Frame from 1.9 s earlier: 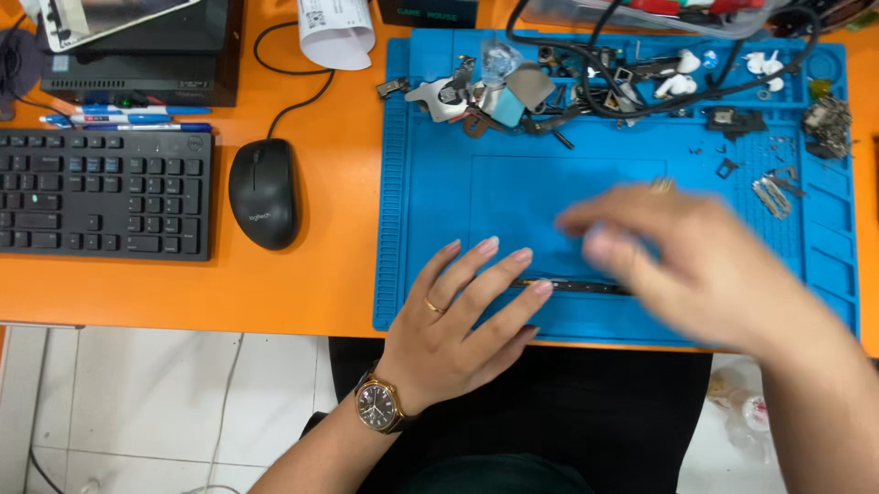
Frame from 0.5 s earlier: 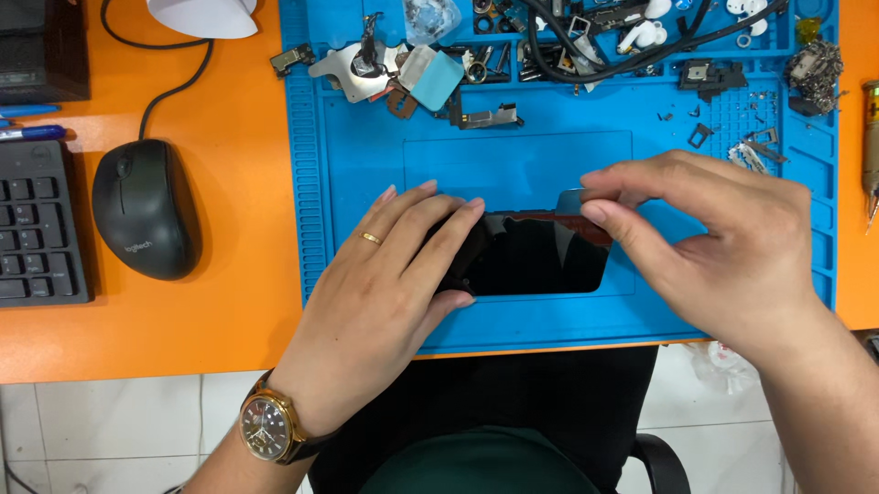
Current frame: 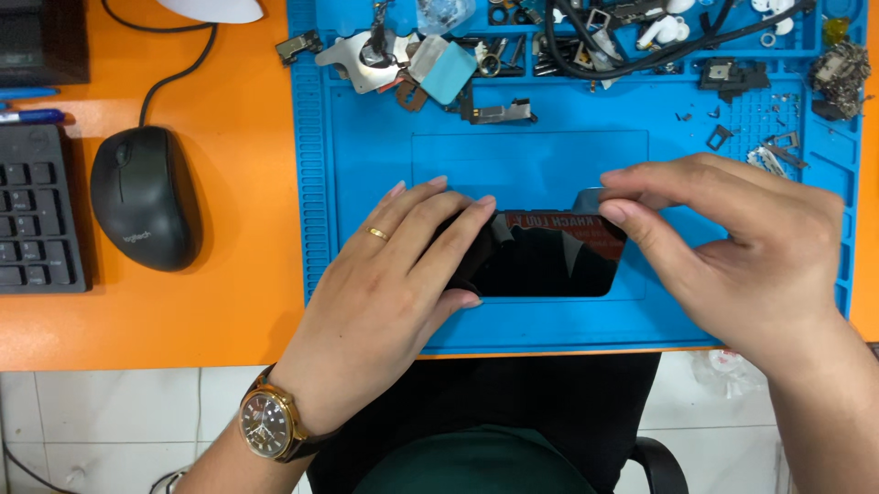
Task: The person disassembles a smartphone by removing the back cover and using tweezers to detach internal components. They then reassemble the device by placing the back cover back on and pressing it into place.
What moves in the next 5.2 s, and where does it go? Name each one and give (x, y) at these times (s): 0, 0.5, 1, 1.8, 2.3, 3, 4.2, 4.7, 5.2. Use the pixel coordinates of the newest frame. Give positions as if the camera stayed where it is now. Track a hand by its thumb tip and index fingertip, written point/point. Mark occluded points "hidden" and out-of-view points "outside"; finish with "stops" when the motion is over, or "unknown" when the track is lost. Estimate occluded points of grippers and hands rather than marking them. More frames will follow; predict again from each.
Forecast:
black smartphone: (519, 254) (514, 255) (509, 256) (509, 336) (471, 328) (484, 327) (459, 346) stops
thin metal pry card: (592, 200) (593, 207) (590, 221) (629, 339) (690, 260) stops
phone motherboard with copper shield: hidden hidden hidden (439, 319) (404, 305) hidden (455, 280) (463, 285) (465, 289)
left hand: (475, 296)/(487, 204) (471, 293)/(486, 208) (469, 293)/(487, 208) (501, 387)/(498, 375) (432, 376)/(441, 365) (470, 372)/(487, 284) (424, 409)/(450, 379) (439, 412)/(445, 392) (431, 421)/(448, 388)
right hand: (607, 206)/(611, 187) (610, 213)/(613, 186) (603, 237)/(605, 224) (678, 395)/(654, 336) (655, 312)/(650, 290) (579, 342)/(580, 295) (491, 439)/(515, 361) (496, 442)/(509, 356) (498, 445)/(493, 379)

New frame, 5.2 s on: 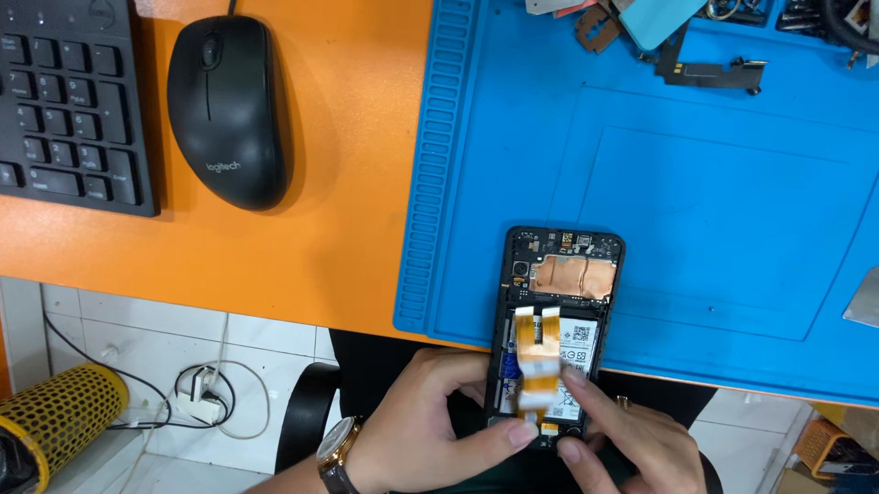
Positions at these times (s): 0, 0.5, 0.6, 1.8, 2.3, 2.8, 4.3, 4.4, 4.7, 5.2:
black smartphone: (554, 336) (544, 335) (536, 335) (542, 226) (606, 239) (603, 264) (581, 269) (576, 272) (596, 272) (573, 269)
metal tweezers: hidden hidden hidden outside outside (839, 459) outside outside outside (716, 415)
phone motherboard with copper shield: (567, 269) (558, 263) (558, 261) (599, 197) (670, 235) (680, 275) (647, 282) (639, 284) (654, 281) (661, 273)
left hand: (532, 424)/(544, 384) (535, 402)/(539, 377) (518, 400)/(516, 367) (534, 283)/(505, 159) (558, 297)/(607, 238) (552, 313)/(617, 263) (603, 335)/(629, 265) (597, 336)/(623, 262) (616, 337)/(632, 265) (625, 314)/(669, 268)
right hand: (565, 437)/(571, 369) (616, 450)/(601, 383) (703, 453)/(692, 387) outside outside (780, 443)/(785, 399) outside outside outside (664, 433)/(688, 364)

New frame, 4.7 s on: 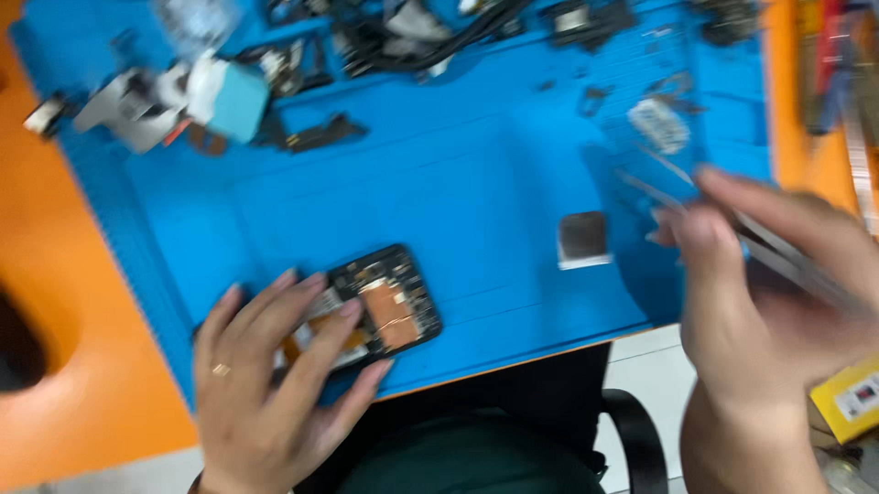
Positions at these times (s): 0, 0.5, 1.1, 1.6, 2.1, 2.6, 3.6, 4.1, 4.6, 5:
black smartphone: (330, 322) (309, 328) (299, 330) (293, 335) (301, 328) (301, 338) (309, 331) (310, 334) (297, 339) (308, 336)
metal tweezers: (755, 240) (481, 405) (456, 396) (459, 405) (584, 369) (629, 331) (498, 392) (491, 394) (474, 400) (468, 403)
phone motherboard with copper shield: (394, 305) (379, 302) (362, 306) (357, 311) (371, 307) (375, 315) (366, 307) (362, 312) (353, 315) (371, 311)
left hand: (387, 366)/(350, 306) (382, 344)/(363, 302) (375, 357)/(314, 298) (373, 364)/(305, 298) (369, 373)/(324, 296) (362, 364)/(299, 286) (348, 376)/(302, 314) (358, 370)/(291, 320) (345, 378)/(287, 320) (354, 381)/(313, 328)
right hand: (692, 207)/(716, 171) (463, 434)/(440, 370) (453, 437)/(429, 396) (451, 440)/(432, 412) (590, 415)/(583, 340) (650, 363)/(633, 292) (510, 426)/(458, 360) (513, 468)/(452, 390) (481, 454)/(435, 398) (465, 447)/(437, 402)

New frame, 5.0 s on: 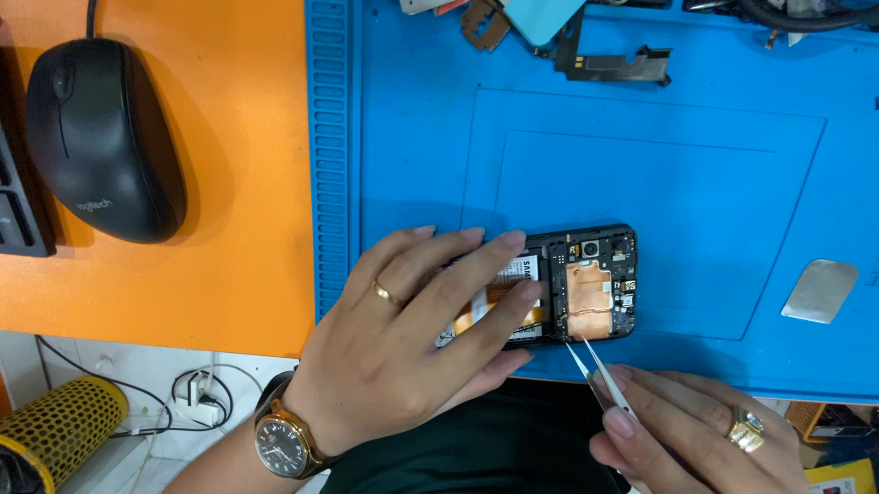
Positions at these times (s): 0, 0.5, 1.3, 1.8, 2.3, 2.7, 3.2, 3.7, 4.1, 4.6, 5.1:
metal tweezers: (621, 412) (618, 414) (739, 413) (725, 400) (705, 395) (701, 397) (729, 401) (741, 396) (736, 403) (690, 400) (666, 419)
left hand: (534, 352)/(531, 285) (540, 357)/(504, 310) (542, 361)/(500, 313) (547, 364)/(506, 314) (545, 365)/(505, 316) (547, 364)/(504, 316) (545, 367)/(505, 316) (546, 367)/(507, 320) (546, 376)/(516, 316) (554, 369)/(501, 333) (555, 372)/(485, 341)
right hand: (589, 450)/(600, 402) (577, 452)/(593, 410) (699, 394)/(707, 352) (676, 389)/(694, 341) (662, 416)/(684, 356) (668, 404)/(678, 355) (674, 394)/(691, 339) (698, 362)/(710, 335) (721, 444)/(700, 354) (699, 420)/(670, 373) outside/(649, 404)

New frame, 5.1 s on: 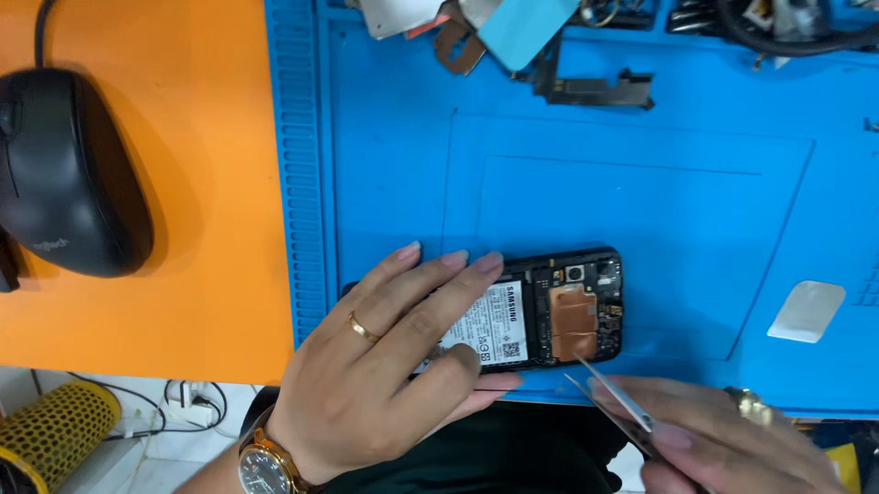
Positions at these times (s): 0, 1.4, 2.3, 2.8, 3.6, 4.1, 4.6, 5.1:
metal tweezers: (646, 432) (589, 433) (776, 276) (787, 268) (802, 235) (727, 414) (627, 434) (599, 442)
left hand: (529, 396)/(457, 367) (527, 401)/(461, 364) (537, 403)/(467, 357) (537, 399)/(461, 362) (530, 402)/(462, 358) (526, 397)/(467, 358) (525, 397)/(456, 366) (541, 413)/(476, 361)
right hand: outside/(628, 421) (574, 461)/(580, 401) (710, 283)/(717, 236) (740, 271)/(740, 229) (714, 232)/(699, 199) (725, 381)/(650, 356) (606, 477)/(616, 404) (593, 465)/(590, 398)

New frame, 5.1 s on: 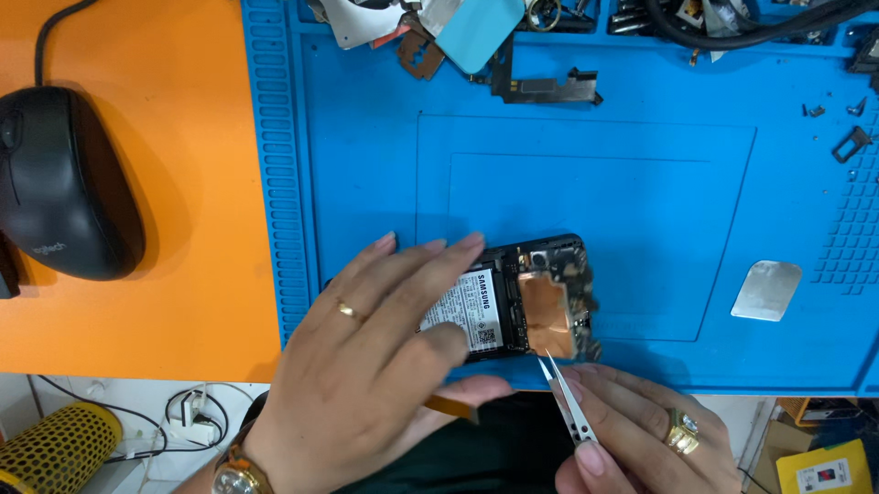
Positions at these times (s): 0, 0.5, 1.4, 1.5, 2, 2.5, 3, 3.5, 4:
black smartphone: (459, 309) (474, 253) stops
metal tweezers: (578, 425) (614, 427) outside outside outside outside (697, 436) outside (834, 442)
phone motherboard with copper shield: (555, 306) (558, 272) (659, 299) (719, 280) outside outside (505, 111) (682, 187) (680, 162)
left hand: (516, 392)/(453, 344) (557, 350)/(605, 255) (645, 350)/(788, 234) (708, 352)/(848, 195) outside outside (562, 202)/(534, 57) (680, 211)/(748, 168) (391, 390)/(351, 260)
right hand: (574, 448)/(570, 384) (621, 447)/(591, 387) outside/(838, 446) outside/(850, 471) outside outside (693, 449)/(695, 421) outside (828, 447)/(822, 386)

